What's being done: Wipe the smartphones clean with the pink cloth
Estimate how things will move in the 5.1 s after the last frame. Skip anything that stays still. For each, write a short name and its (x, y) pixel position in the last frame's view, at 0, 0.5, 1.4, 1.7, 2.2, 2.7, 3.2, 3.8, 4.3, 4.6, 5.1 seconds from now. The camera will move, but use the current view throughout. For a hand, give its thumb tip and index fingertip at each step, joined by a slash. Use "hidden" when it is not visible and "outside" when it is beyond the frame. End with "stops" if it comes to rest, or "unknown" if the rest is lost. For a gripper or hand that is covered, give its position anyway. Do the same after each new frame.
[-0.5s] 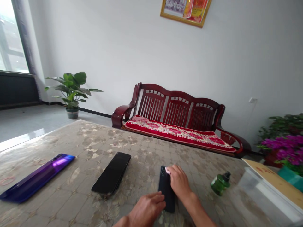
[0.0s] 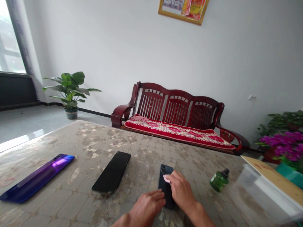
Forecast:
small pink cloth: (167, 178) (167, 188) (169, 189) (173, 186) (168, 189) (166, 174) (165, 175) (175, 176) (173, 175) (170, 188) (177, 187)
left hand: (161, 211)/(168, 208) (161, 202)/(164, 207) (159, 181)/(172, 176) (155, 189)/(160, 171) (152, 196)/(155, 175) (154, 196)/(154, 177) stops
right hand: (172, 179)/(164, 178) (172, 190)/(165, 191) (173, 193)/(166, 190) (177, 188)/(171, 187) (172, 193)/(165, 190) (169, 175)/(163, 176) (169, 177)/(162, 176) (179, 179)/(172, 177) (176, 178)/(170, 175) (176, 190)/(167, 188) (183, 190)/(175, 187)

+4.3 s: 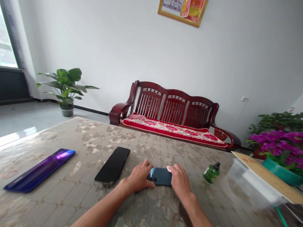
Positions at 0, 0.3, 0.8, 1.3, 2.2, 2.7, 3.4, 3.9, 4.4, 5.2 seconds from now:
dark teal smartphone: (161, 177) (162, 177) (163, 177) (163, 177) (162, 177) (161, 177) (162, 173) stops
small pink cloth: (169, 169) (168, 180) (174, 179) (159, 179) (171, 173) (166, 170) (174, 166) (164, 166) (160, 168) (173, 163)
left hand: (152, 187)/(153, 171) (152, 187)/(153, 171) (152, 186)/(153, 171) (152, 186)/(153, 171) (152, 185)/(153, 172) (152, 185)/(153, 173) (156, 173)/(150, 175) stops
right hand: (173, 171)/(167, 169) (172, 181)/(164, 180) (179, 181)/(171, 179) (164, 184)/(157, 181) (176, 175)/(169, 173) (170, 172)/(164, 171) (179, 170)/(174, 165) (168, 171)/(162, 165) (164, 173)/(158, 167) (177, 167)/(171, 162)

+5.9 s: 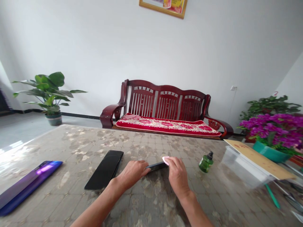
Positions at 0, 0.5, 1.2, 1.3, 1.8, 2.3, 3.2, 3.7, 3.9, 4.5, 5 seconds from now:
dark teal smartphone: (156, 166) (157, 167) (156, 166) (156, 166) (156, 172) (159, 174) stops
small pink cloth: (166, 160) (173, 158) (174, 161) (173, 158) (163, 165) (164, 165) (161, 167) (158, 166) (159, 169) (158, 171) (156, 167)
left hand: (148, 168)/(145, 172) (149, 168)/(145, 172) (147, 167)/(144, 171) (148, 167)/(145, 172) (148, 173)/(152, 176) (153, 190)/(156, 171) (156, 193)/(154, 179) (154, 193)/(152, 183) (153, 194)/(153, 179) (149, 193)/(156, 184) (151, 196)/(157, 184)
right hand: (170, 163)/(164, 159) (176, 160)/(172, 156) (175, 163)/(171, 159) (175, 162)/(171, 157) (167, 167)/(161, 164) (167, 167)/(163, 164) (164, 169)/(160, 165) (161, 169)/(158, 164) (163, 172)/(157, 169) (161, 172)/(155, 172) (159, 169)/(153, 169)

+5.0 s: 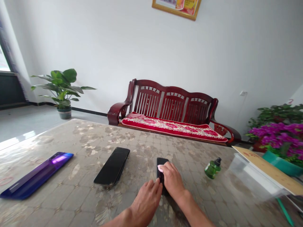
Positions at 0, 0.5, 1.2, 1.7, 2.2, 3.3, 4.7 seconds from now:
small pink cloth: (161, 168) (159, 165) (159, 166) (160, 161) (159, 161) (161, 166) (164, 171)
left hand: (155, 197)/(162, 185) (157, 202)/(162, 185) (156, 200)/(161, 184) (155, 199)/(162, 185) (155, 200)/(162, 185) (156, 199)/(161, 194) (156, 199)/(161, 195)
right hand: (164, 170)/(158, 169) (163, 167)/(157, 167) (163, 168)/(157, 167) (164, 163)/(158, 162) (163, 163)/(157, 161) (166, 168)/(159, 166) (169, 172)/(161, 171)

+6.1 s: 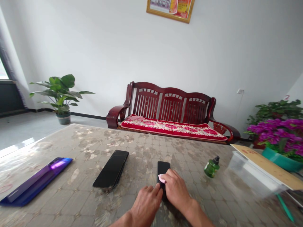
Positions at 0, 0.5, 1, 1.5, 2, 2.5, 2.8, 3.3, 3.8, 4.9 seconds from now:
dark teal smartphone: (164, 180) (162, 170) stops
small pink cloth: (162, 178) (159, 169) (160, 171) (160, 169) (162, 171) (161, 173) (159, 168) (158, 160) (156, 166) (158, 174)
left hand: (157, 200)/(161, 198) (154, 184)/(158, 183) (154, 184)/(158, 183) (152, 186)/(158, 183) (151, 188)/(158, 182) (152, 190)/(158, 185) (153, 194)/(159, 184) (154, 193)/(159, 185) (153, 190)/(157, 188) (153, 190)/(158, 190)
right hand: (167, 180)/(160, 180) (163, 170)/(157, 171) (163, 172)/(158, 173) (164, 172)/(159, 170) (165, 173)/(159, 171) (166, 174)/(159, 173) (164, 170)/(157, 170) (161, 161)/(155, 161) (161, 166)/(155, 166) (164, 176)/(158, 178)

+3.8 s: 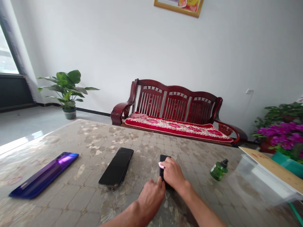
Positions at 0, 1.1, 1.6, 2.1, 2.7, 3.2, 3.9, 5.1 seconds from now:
dark teal smartphone: (166, 172) (167, 171) (167, 171) (167, 171) (165, 170) (165, 169) (162, 173) (165, 183)
small pink cloth: (161, 165) (164, 174) (163, 177) (163, 177) (159, 181) (165, 183) (169, 167) (165, 169)
left hand: (158, 190)/(162, 188) (158, 190)/(163, 190) (158, 189)/(164, 189) (157, 177)/(160, 180) (159, 172)/(169, 165) (158, 171)/(167, 163) (159, 186)/(158, 171) (168, 210)/(167, 182)
right hand: (166, 166)/(160, 166) (169, 177)/(163, 178) (168, 178)/(162, 181) (168, 182)/(162, 182) (163, 185)/(159, 185) (169, 184)/(166, 184) (172, 170)/(167, 169) (168, 172)/(163, 171)

